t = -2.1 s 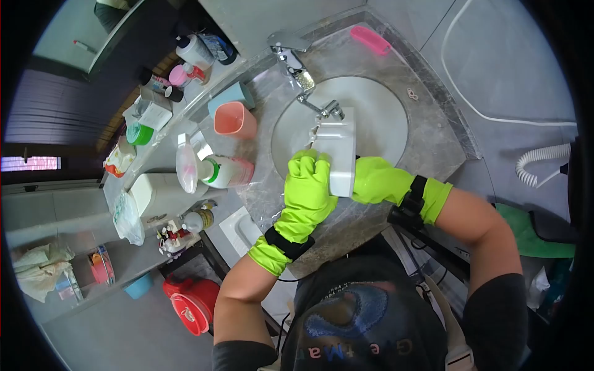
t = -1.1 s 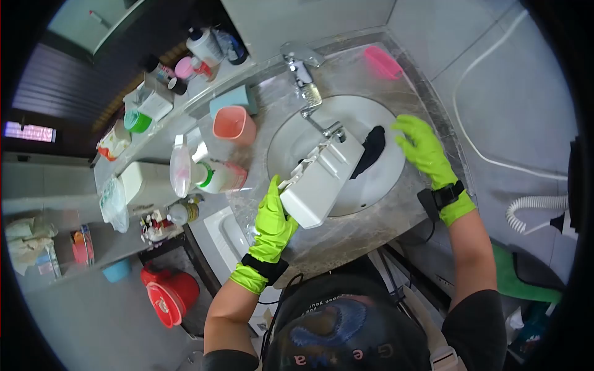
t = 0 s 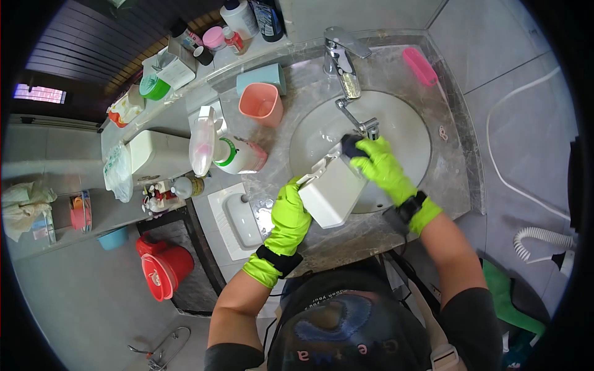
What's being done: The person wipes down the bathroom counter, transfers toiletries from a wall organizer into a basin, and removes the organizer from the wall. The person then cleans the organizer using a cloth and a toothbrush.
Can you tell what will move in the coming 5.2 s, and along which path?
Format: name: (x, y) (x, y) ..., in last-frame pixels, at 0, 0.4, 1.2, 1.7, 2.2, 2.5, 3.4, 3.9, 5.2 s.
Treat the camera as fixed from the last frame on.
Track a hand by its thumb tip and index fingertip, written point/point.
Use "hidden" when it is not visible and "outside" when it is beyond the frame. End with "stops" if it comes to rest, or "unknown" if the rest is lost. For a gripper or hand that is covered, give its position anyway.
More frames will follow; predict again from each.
white plastic toiletry organizer: (333, 185) (342, 164) (357, 191) (370, 167) (377, 159) (370, 157) (336, 158) (333, 162) (341, 164)
dark cleaning cloth: (354, 147) (345, 188) (372, 165) (409, 175) (406, 131) (400, 145) (377, 151) (376, 150) (383, 145)
left hand: (312, 197)/(302, 177) (292, 184)/(303, 177) (339, 214)/(360, 173) (370, 189)/(356, 126) (371, 179)/(364, 130) (376, 176)/(359, 131) (343, 187)/(315, 155) (335, 188)/(310, 150) (341, 203)/(311, 163)
right hand: (349, 167)/(353, 151) (330, 224)/(330, 201) (367, 161)/(360, 153) (403, 196)/(412, 170) (406, 127)/(403, 114) (388, 156)/(400, 133) (374, 149)/(369, 137) (361, 166)/(364, 149) (370, 188)/(370, 172)

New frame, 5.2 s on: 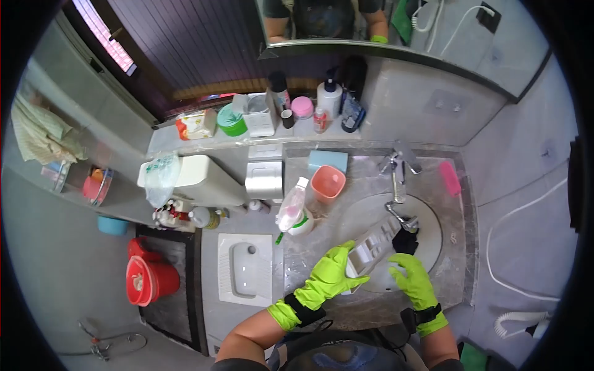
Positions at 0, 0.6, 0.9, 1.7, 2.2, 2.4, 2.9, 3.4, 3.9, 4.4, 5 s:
white plastic toiletry organizer: (373, 249) (349, 256) stops
orange and red toothbrush: hidden hidden hidden hidden hidden hidden hidden hidden hidden (107, 266) (130, 314)
left hand: (365, 279)/(352, 243) (303, 247)/(270, 222) (316, 234)/(288, 208) (213, 344)/(209, 348) (175, 357)/(175, 359) (166, 354)/(170, 355) (140, 327)/(141, 327) (138, 287)/(136, 285) (142, 289)/(144, 290) (105, 280)/(109, 281) (121, 310)/(128, 317)
right hand: (390, 272)/(392, 260) (365, 297)/(371, 278) (354, 286)/(357, 274) (326, 299)/(325, 290) (226, 288)/(227, 278) (229, 284)/(234, 278) (175, 275)/(179, 273) (204, 319)/(207, 318) (207, 332)/(218, 327) (187, 321)/(193, 316) (137, 322)/(137, 313)

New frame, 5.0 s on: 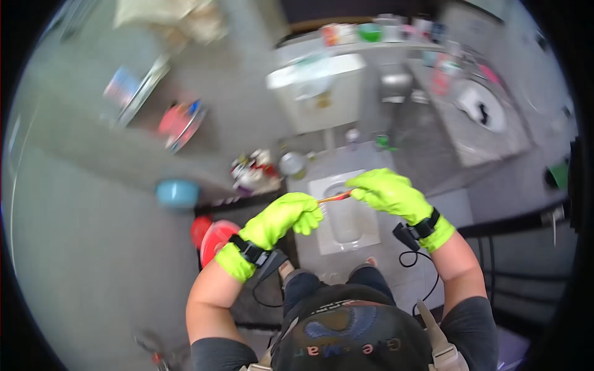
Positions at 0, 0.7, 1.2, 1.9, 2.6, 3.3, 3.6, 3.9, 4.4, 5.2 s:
white plastic toiletry organizer: (470, 100) (470, 100) (478, 102) (475, 109) (477, 110) (479, 105) (480, 103) (484, 105) (483, 102) (487, 104)
orange and red toothbrush: (336, 197) (517, 184) (502, 127) (484, 118) (481, 123) (493, 98) (489, 102) (500, 107) (502, 103) (503, 110)
left hand: (312, 203)/(319, 217) (480, 122)/(467, 85) (474, 108)/(466, 87) (469, 124)/(465, 112) (467, 127)/(465, 115) (473, 126)/(469, 101) (477, 124)/(481, 105) (478, 122)/(485, 105) (480, 120)/(480, 98) (484, 125)/(487, 102)
right hand: (357, 198)/(352, 184) (515, 206)/(518, 191) (513, 137)/(511, 135) (491, 116)/(490, 118) (489, 118)/(488, 119) (512, 105)/(505, 101) (497, 108)/(493, 105) (508, 110)/(504, 109) (514, 112)/(510, 106) (515, 115)/(509, 110)

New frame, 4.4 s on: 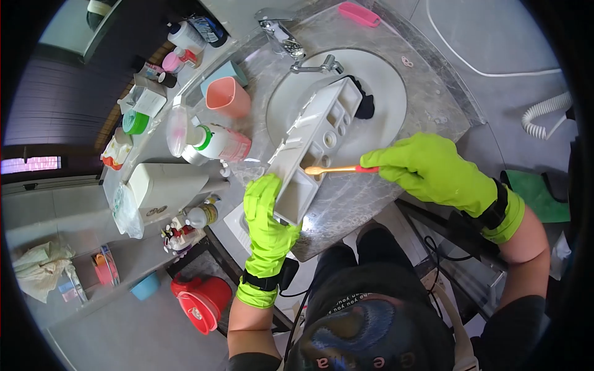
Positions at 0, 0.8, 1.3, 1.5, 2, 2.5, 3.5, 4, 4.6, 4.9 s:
white plastic toiletry organizer: (314, 146) (320, 154) (319, 154) (315, 153) (317, 156) (312, 157) (311, 170) (288, 170) (295, 165) (306, 165)
orange and red toothbrush: (342, 169) (351, 174) (358, 178) (356, 167) (357, 177) (347, 190) (349, 153) (333, 158) (335, 174) (347, 189)
left hand: (297, 209)/(280, 179) (305, 220)/(298, 182) (303, 216)/(299, 179) (297, 210)/(284, 174) (295, 217)/(286, 182) (299, 222)/(285, 186) (290, 222)/(260, 193) (289, 232)/(256, 196) (292, 236)/(286, 200) (301, 235)/(304, 202)
right hand: (386, 175)/(373, 164) (395, 172)/(376, 161) (398, 181)/(381, 173) (413, 167)/(388, 155) (389, 184)/(375, 176) (409, 201)/(386, 185) (405, 155)/(388, 147) (383, 168)/(364, 159) (390, 181)/(367, 169) (390, 188)/(369, 178)

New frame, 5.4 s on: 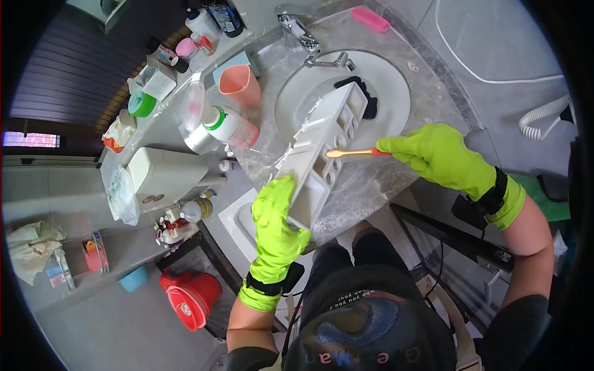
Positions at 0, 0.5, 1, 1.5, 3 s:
white plastic toiletry organizer: (322, 150) (309, 163) (313, 163) (310, 161) (308, 178)
orange and red toothbrush: (356, 152) (352, 144) (339, 152) (367, 164) (378, 120)
left hand: (303, 222)/(292, 181) (298, 219)/(264, 191) (301, 224)/(266, 198) (293, 228)/(275, 203) (281, 232)/(257, 208)
right hand: (400, 157)/(386, 148) (388, 148)/(376, 140) (376, 158)/(362, 149) (400, 179)/(383, 166) (414, 129)/(403, 115)

